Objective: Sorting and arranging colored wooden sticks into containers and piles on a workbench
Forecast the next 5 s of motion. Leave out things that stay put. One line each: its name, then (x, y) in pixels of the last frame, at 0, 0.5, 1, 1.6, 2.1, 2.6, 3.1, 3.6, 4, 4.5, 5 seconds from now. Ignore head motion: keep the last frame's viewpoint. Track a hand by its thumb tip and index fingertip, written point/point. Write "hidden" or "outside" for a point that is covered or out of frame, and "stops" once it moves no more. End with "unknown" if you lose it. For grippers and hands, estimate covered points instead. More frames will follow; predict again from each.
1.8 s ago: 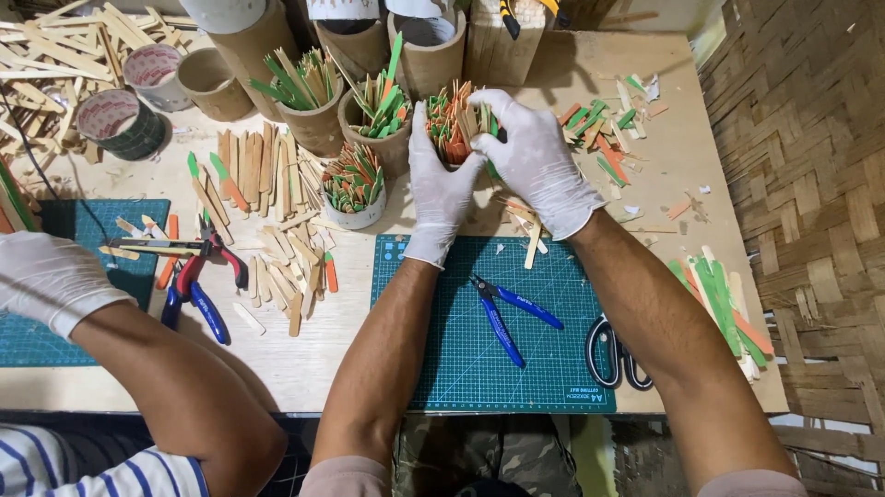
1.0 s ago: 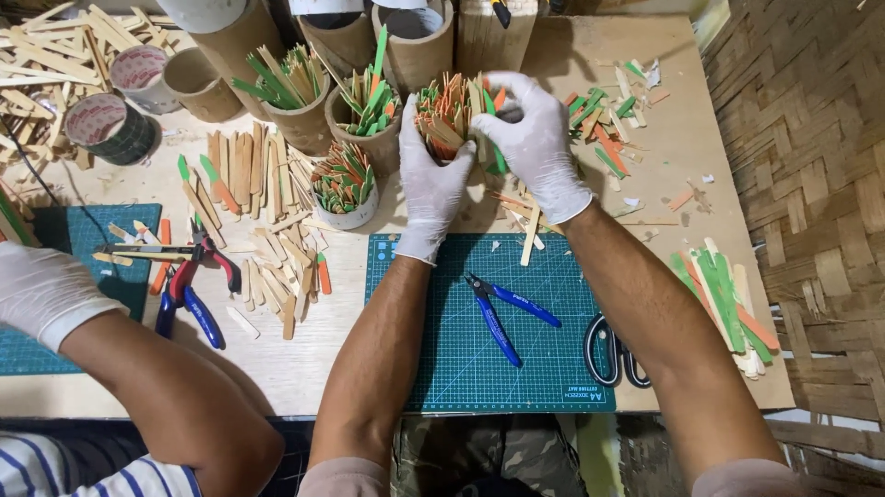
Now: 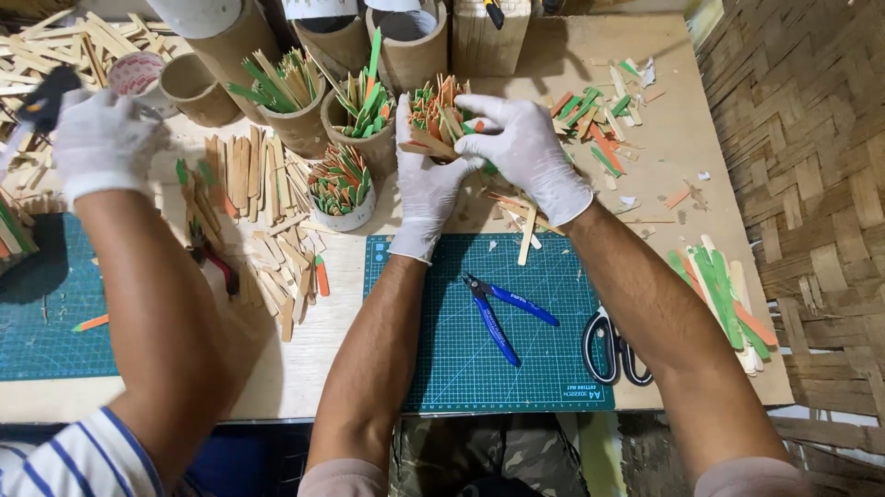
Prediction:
small bunch of green and plain sticks: (477, 130) (493, 125) (479, 105) (487, 104) (468, 107) hidden hidden hidden (475, 98) (504, 96) (493, 103)
left hand: (483, 169)/(407, 96) (465, 155)/(415, 101) (465, 153)/(413, 100) (464, 159)/(413, 104) (461, 157)/(402, 98) (467, 144)/(394, 96) (468, 150)/(394, 98) (472, 156)/(398, 99) (458, 138)/(408, 99) (450, 135)/(403, 97) (448, 138)/(390, 94)
right hand: (469, 149)/(461, 95) (488, 115)/(483, 81) (495, 108)/(497, 39) (496, 97)/(494, 79) (481, 100)/(470, 75) (430, 131)/(429, 109) (444, 133)/(430, 84) (448, 132)/(456, 120) (468, 117)/(472, 105) (501, 93)/(509, 87) (488, 103)/(499, 94)

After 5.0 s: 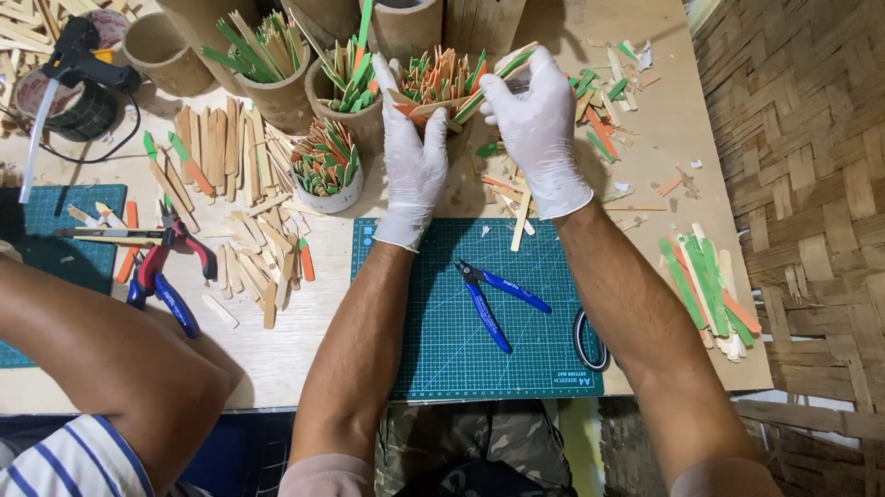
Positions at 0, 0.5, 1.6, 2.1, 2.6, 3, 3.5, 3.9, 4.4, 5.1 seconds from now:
notched plain wooden stick: hidden hidden hidden hidden hidden hidden hidden hidden (551, 115) (557, 162)
green wooden stick: (426, 233) (426, 233) (426, 233) (426, 233) (426, 233) (426, 233) (408, 228) (399, 226) (392, 225) (392, 225)
small bunch of green and plain sticks: (492, 81) (462, 88) hidden hidden hidden hidden hidden hidden hidden hidden
left hand: (443, 117)/(383, 68) (437, 113)/(383, 59) (424, 108)/(382, 60) (438, 103)/(419, 80) (423, 99)/(401, 60) (303, 93)/(284, 57) (312, 100)/(296, 59) (446, 123)/(447, 94) (492, 158)/(491, 117) (538, 180)/(546, 180)
right hand: (487, 81)/(499, 72) (459, 121)/(469, 109) (471, 52)/(491, 34) (461, 113)/(459, 73) (458, 114)/(445, 88) (429, 228)/(437, 214) (443, 244)/(431, 229) (508, 143)/(524, 137) (559, 146)/(555, 126) (563, 146)/(572, 137)

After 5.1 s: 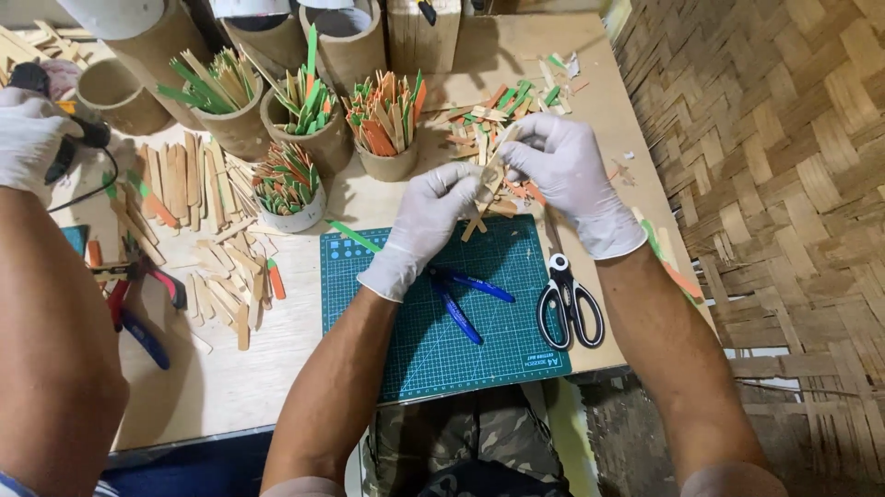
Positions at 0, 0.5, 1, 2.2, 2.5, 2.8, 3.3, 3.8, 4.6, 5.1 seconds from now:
blue-handled cutters: (458, 290) (458, 290) (458, 290) (458, 290) (458, 290) (458, 290) (500, 265) (547, 244) (532, 205) (532, 210)
notched plain wooden stick: (495, 160) (494, 149) hidden (488, 165) (439, 131) (430, 131) (421, 124) (486, 163) (498, 189) (500, 196)
left hand: (480, 178)/(488, 178) (484, 182)/(478, 159) (496, 195)/(481, 173) (487, 190)/(484, 183) (444, 168)/(444, 147) (443, 159)/(440, 141) (419, 158)/(425, 136) (462, 184)/(466, 172) (473, 204)/(483, 189) (476, 212)/(488, 204)
right hand: (498, 146)/(505, 138) (477, 179)/(485, 171) (488, 177)/(493, 177) (490, 179)/(490, 181) (536, 164)/(531, 163) (461, 336)/(487, 273) (526, 279)/(508, 261) (560, 278)/(532, 218) (522, 206)/(521, 172) (528, 218)/(519, 178)

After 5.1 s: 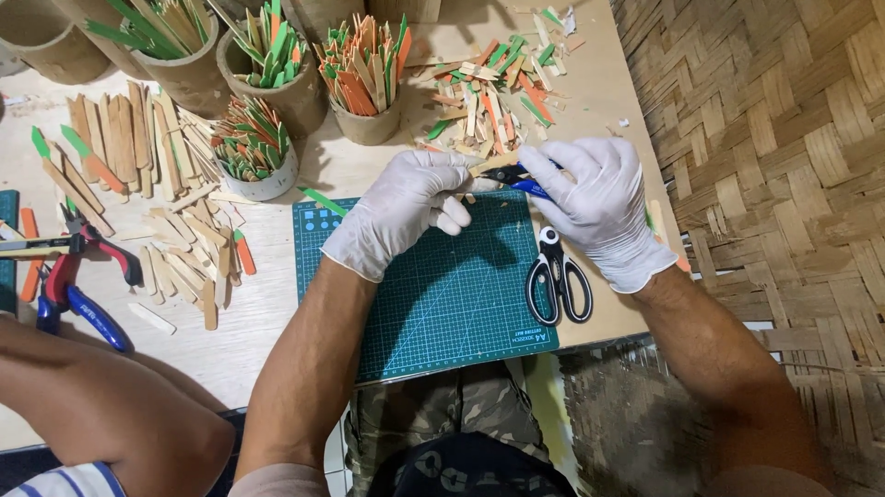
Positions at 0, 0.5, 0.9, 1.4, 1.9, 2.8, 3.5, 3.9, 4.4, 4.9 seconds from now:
blue-handled cutters: (526, 179) (529, 186) (524, 195) (540, 183) (538, 185) (569, 144) (464, 255) stops
notched plain wooden stick: (492, 163) (499, 163) (501, 161) (501, 160) (503, 168) (470, 115) (402, 72) (414, 71) (426, 73) (412, 66)
long plain wooden stick: (471, 181) (471, 181) (471, 181) (471, 181) (471, 181) (471, 181) (471, 181) (543, 181) (653, 183) (669, 223)
left hand: (466, 181)/(479, 172) (472, 185)/(481, 172) (472, 178)/(487, 161) (473, 171)/(489, 159) (472, 185)/(488, 175) (441, 147)/(458, 128) (387, 91)/(394, 110) (402, 109)/(408, 100) (416, 116)/(426, 104) (402, 105)/(413, 110)
right hand: (523, 188)/(515, 143) (522, 203)/(517, 170) (527, 206)/(518, 206) (530, 189)/(532, 147) (531, 189)/(523, 150) (543, 162)/(551, 125) (490, 171)/(486, 168) (499, 155)/(502, 153) (658, 228)/(667, 220) (613, 251)/(621, 245)

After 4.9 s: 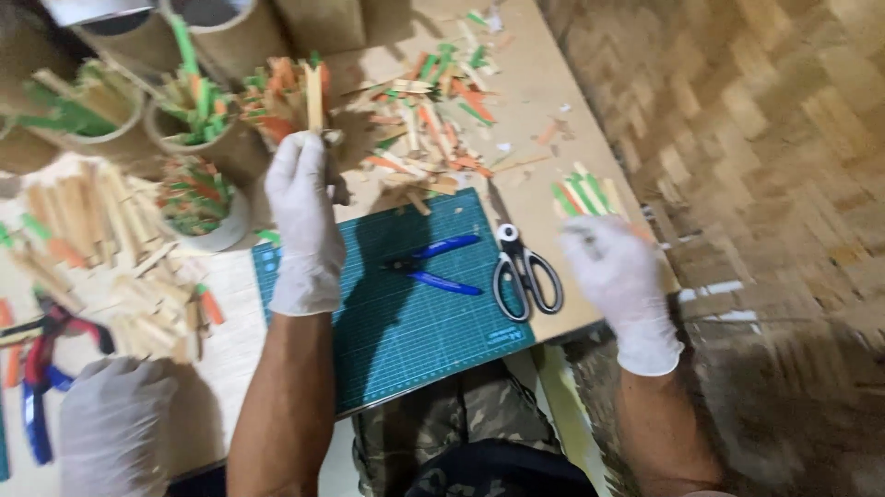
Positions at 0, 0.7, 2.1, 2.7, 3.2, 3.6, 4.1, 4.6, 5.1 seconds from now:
blue-handled cutters: (430, 265) (430, 265) (413, 165) (393, 173) (390, 176) (400, 180) (413, 177) (401, 178) (391, 186)
notched plain wooden stick: (314, 99) (245, 98) (335, 121) (350, 125) (345, 129) (348, 127) (362, 126) (340, 124) (347, 123)
left hand: (314, 139)/(326, 141) (249, 132)/(270, 131) (348, 155)/(339, 128) (367, 167)/(348, 130) (371, 170)/(345, 133) (369, 172)/(349, 136) (371, 165)/(363, 133) (361, 166)/(338, 130) (370, 170)/(343, 133)
right hand: (558, 240)/(565, 232) (442, 166)/(446, 173) (415, 180)/(400, 117) (407, 189)/(385, 117) (402, 179)/(382, 128) (406, 187)/(382, 157) (423, 202)/(406, 200) (410, 190)/(396, 120) (398, 200)/(390, 127)

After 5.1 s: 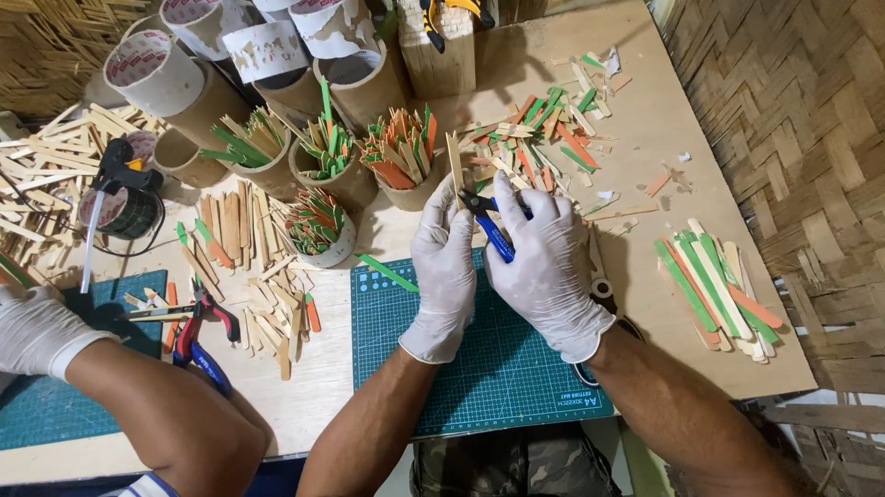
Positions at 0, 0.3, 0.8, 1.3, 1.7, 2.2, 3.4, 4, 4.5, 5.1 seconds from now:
blue-handled cutters: (488, 221) (487, 221) (502, 221) (521, 212) (510, 217) (519, 221) (515, 215) (520, 215) (512, 207) (520, 211)
notched plain wooden stick: (455, 166) (451, 169) (466, 176) (454, 164) (444, 184) (435, 191) (482, 180) stops
left hand: (470, 210)/(450, 174) (475, 217)/(452, 178) (466, 215)/(459, 183) (456, 199)/(451, 176) (478, 214)/(464, 189) (464, 207)/(458, 194) (472, 224)/(483, 195) (475, 228)/(483, 198) (477, 223)/(483, 199) (469, 226)/(481, 196)
right hand: (493, 240)/(494, 172) (492, 238)/(493, 171) (496, 234)/(479, 225) (505, 238)/(492, 237) (518, 228)/(504, 162) (533, 233)/(516, 168) (526, 228)/(510, 157) (533, 203)/(503, 172) (549, 187)/(505, 158) (530, 211)/(509, 150)

